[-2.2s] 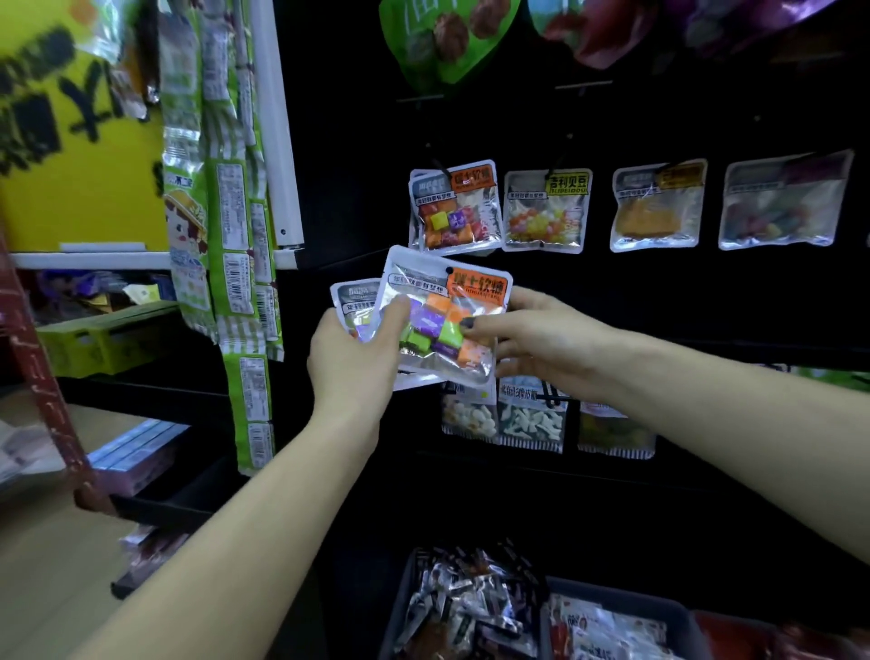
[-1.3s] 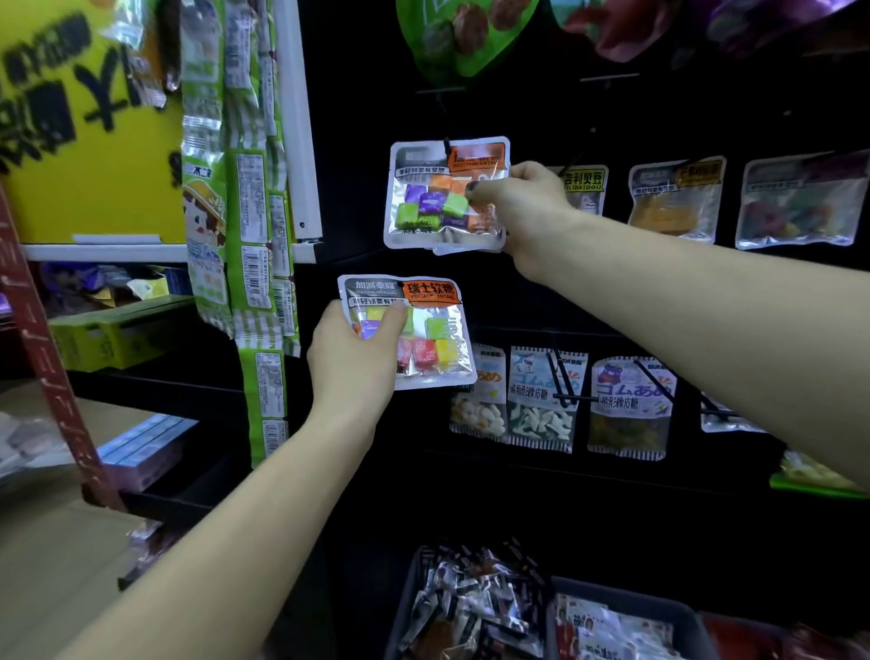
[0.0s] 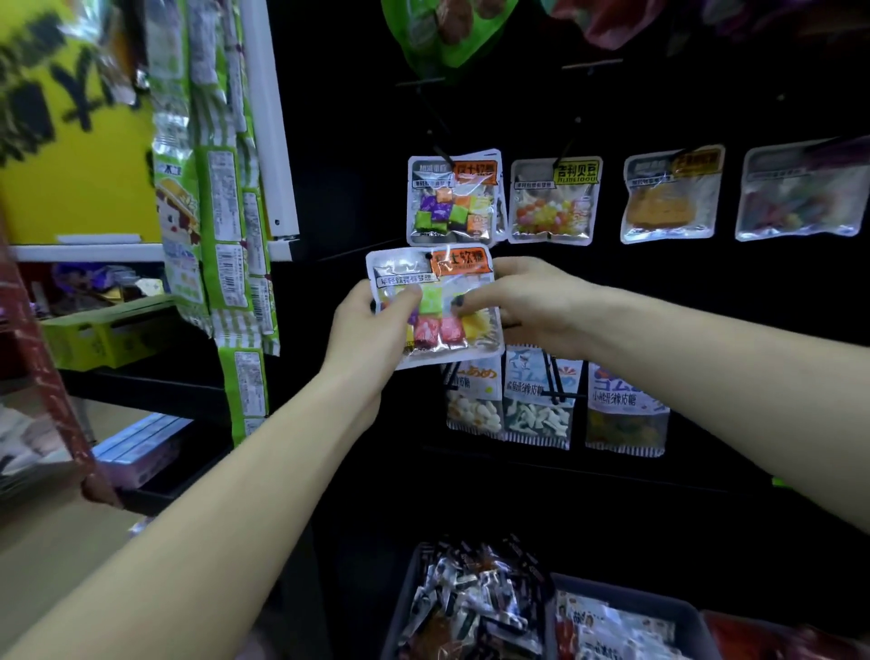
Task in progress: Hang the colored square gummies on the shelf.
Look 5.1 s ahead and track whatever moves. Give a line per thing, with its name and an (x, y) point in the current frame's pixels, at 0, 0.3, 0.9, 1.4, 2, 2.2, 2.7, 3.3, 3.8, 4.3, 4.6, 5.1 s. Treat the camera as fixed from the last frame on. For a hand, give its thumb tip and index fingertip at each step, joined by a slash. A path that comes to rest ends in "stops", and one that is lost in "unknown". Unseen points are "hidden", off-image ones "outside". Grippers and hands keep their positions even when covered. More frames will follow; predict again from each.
square gummy pouch with orange label: (435, 303) (439, 230) (434, 182) (428, 177) (432, 184) (434, 189) (447, 198) (451, 198) (465, 197) (462, 208) stops
left hand: (415, 285)/(418, 287) (430, 231)/(392, 212) (420, 186)/(382, 159) (412, 174)/(379, 155) (417, 178)/(387, 168) (417, 182)/(389, 175) (427, 196)/(401, 185) (441, 206)/(407, 189) (452, 216)/(400, 185) (742, 628)/(725, 563) outside outside
right hand: (456, 312)/(449, 295) (461, 246)/(461, 220) (449, 203)/(452, 181) (450, 193)/(444, 167) (449, 196)/(448, 178) (450, 199)/(449, 183) (450, 202)/(491, 189) (461, 219)/(484, 200) (493, 247)/(531, 211) (762, 559)/(773, 525) outside outside

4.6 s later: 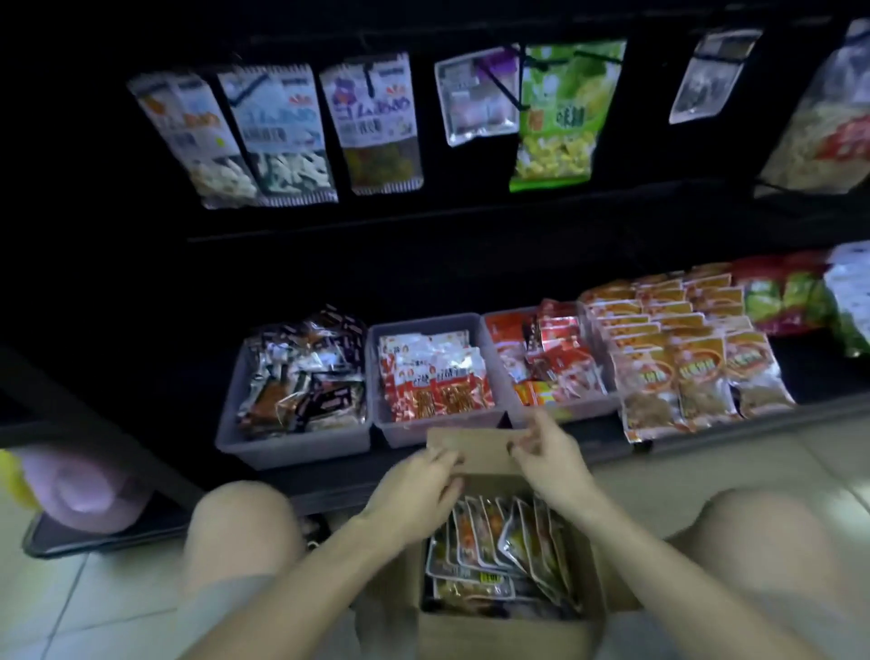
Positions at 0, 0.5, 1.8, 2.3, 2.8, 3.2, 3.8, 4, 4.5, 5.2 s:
square gummy pouch with orange label: hidden hidden (481, 561) (482, 465) (388, 378) (176, 177) outside outside outside outside
square gummy pouch with orange label: hidden hidden hidden (427, 438) (326, 400) (126, 237) outside outside outside outside
left hand: (460, 474)/(462, 455) (475, 587)/(467, 548) (469, 513)/(466, 523) (441, 451)/(438, 432) (358, 377)/(361, 356) (158, 187)/(152, 155) outside outside outside outside
right hand: (515, 450)/(514, 424) (512, 566)/(539, 505) (498, 546)/(494, 534) (500, 438)/(493, 429) (411, 389)/(407, 368) (242, 188)/(277, 213) outside outside outside outside

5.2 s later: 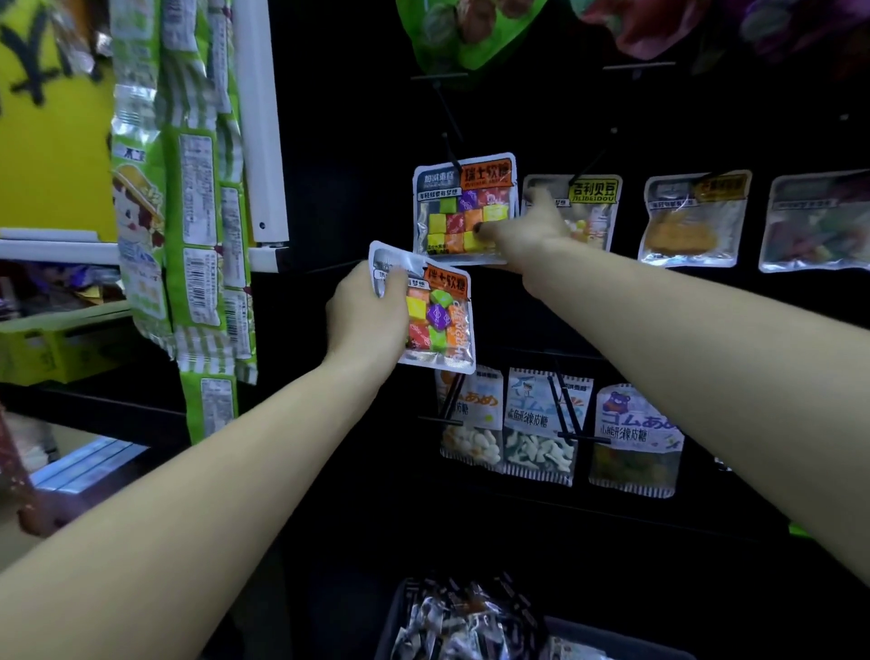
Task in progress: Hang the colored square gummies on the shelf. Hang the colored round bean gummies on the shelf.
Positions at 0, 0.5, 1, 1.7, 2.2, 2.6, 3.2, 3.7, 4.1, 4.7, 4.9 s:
square gummy pouch with orange label: (424, 309) (440, 282) (434, 289) (438, 185) (444, 193) (458, 209) stops
left hand: (391, 265)/(406, 282) (412, 236)/(433, 243) (401, 243)/(421, 257) (423, 185)/(380, 186) (425, 187)/(379, 178) (435, 219)/(407, 204) (449, 269)/(407, 233) outside outside outside outside
right hand: (476, 225)/(512, 204) (476, 230)/(488, 227) (491, 252)/(526, 255) (450, 192)/(455, 190) (459, 201)/(459, 196) (454, 213)/(470, 216) (513, 266)/(540, 280) outside outside outside outside

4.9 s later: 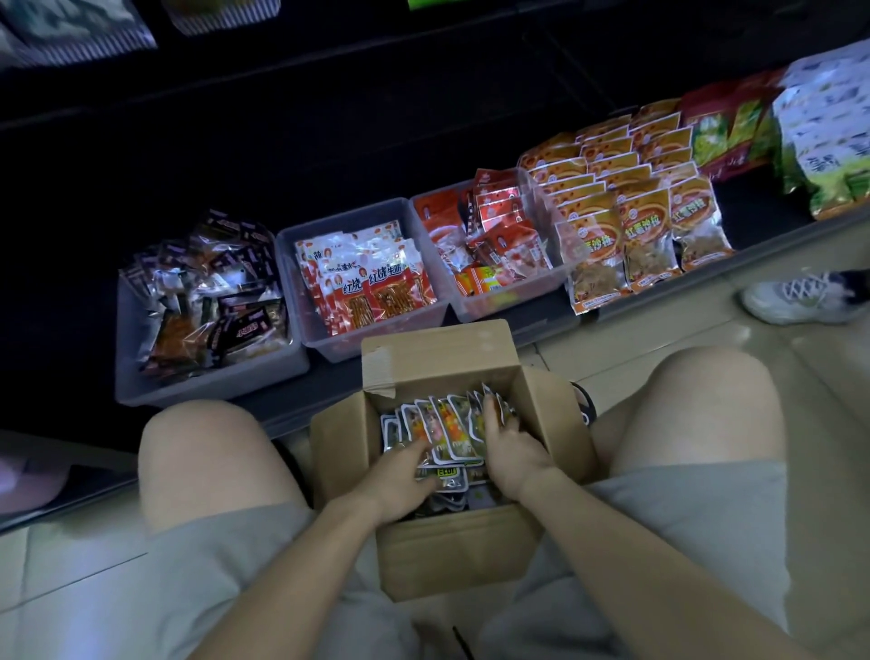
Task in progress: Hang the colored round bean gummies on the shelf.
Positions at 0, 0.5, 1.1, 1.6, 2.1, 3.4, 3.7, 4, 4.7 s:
jelly bean pouch with yellow label: hidden hidden (429, 391) (369, 408) (382, 370) (290, 316) (144, 218) outside hidden
jelly bean pouch with yellow label: hidden hidden hidden hidden hidden (254, 397) (71, 331) outside hidden
left hand: (439, 474)/(432, 442) (436, 473)/(433, 418) (428, 464)/(422, 374) (370, 419)/(382, 394) (333, 364)/(376, 363) (251, 310)/(243, 308) (82, 177)/(52, 195) outside unknown
right hand: (509, 449)/(494, 391) (494, 442)/(496, 382) (442, 404)/(419, 390) (397, 410)/(430, 299) (406, 364)/(409, 355) (314, 300)/(336, 273) (168, 212)/(198, 68) outside unknown

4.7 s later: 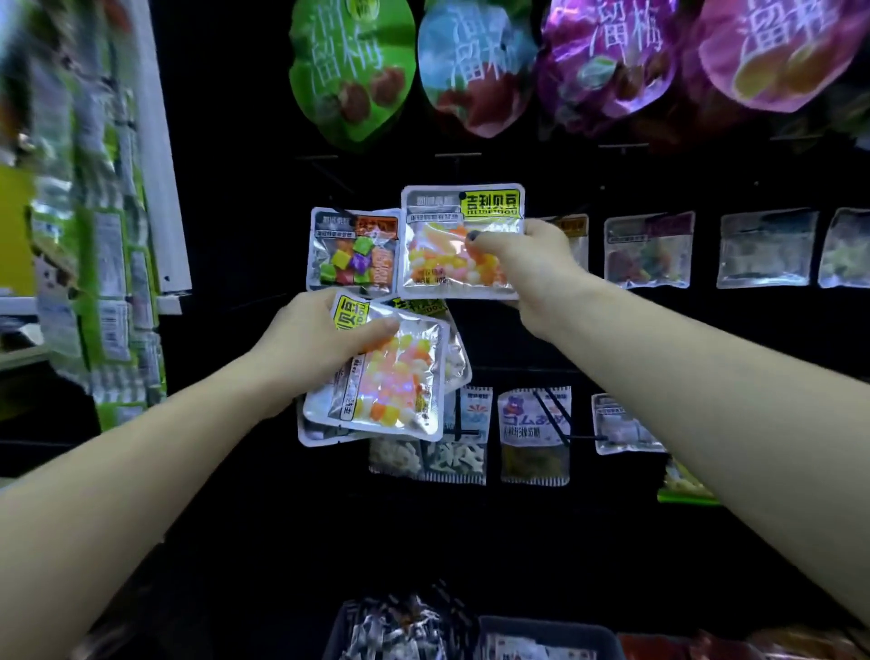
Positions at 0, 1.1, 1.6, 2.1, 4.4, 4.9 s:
jelly bean pouch with yellow label: (461, 241) (456, 253) (453, 258) (453, 258) hidden hidden
jelly bean pouch with yellow label: (387, 367) (378, 373) (403, 369) (426, 384) (452, 258) (462, 263)
jelly bean pouch with yellow label: (319, 426) (333, 430) (346, 430) (362, 433) (384, 377) (394, 380)
jelly bean pouch with yellow label: (449, 347) (441, 348) (469, 341) (465, 321) (439, 346) (462, 351)
left hand: (407, 317)/(376, 327) (405, 339)/(391, 346) (426, 324)/(410, 328) (450, 332)/(423, 347) (415, 320)/(389, 327) (430, 321)/(392, 293)
right hand: (470, 245)/(476, 244) (455, 248)/(483, 259) (478, 271)/(484, 302) (425, 373)/(454, 332) (464, 258)/(479, 271) (452, 301)/(447, 283)

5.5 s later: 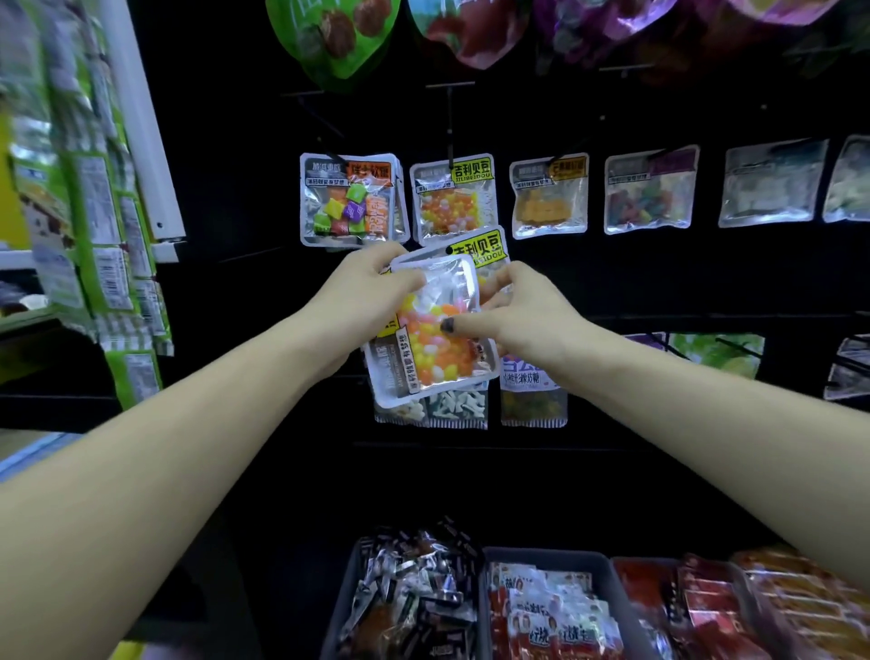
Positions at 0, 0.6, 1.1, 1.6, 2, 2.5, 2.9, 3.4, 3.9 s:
jelly bean pouch with yellow label: (430, 331) (474, 323) (450, 320) (463, 243) (451, 182) (449, 190) (449, 193) (450, 196) hidden
jelly bean pouch with yellow label: (469, 265) (414, 309) (407, 281) (407, 288) (401, 281) (402, 292) (393, 291) (412, 278) (457, 202)
left hand: (425, 269)/(426, 270) (393, 261)/(383, 294) (442, 280)/(419, 268) (386, 227)/(386, 230) (377, 229)/(375, 234) (377, 246)/(378, 250) (373, 250)/(379, 254) (385, 232)/(395, 236) (415, 222)/(399, 218)
right hand: (441, 327)/(475, 298) (487, 340)/(488, 341) (460, 311)/(496, 333) (472, 237)/(478, 233) (459, 181)/(467, 174) (452, 188)/(460, 187) unknown

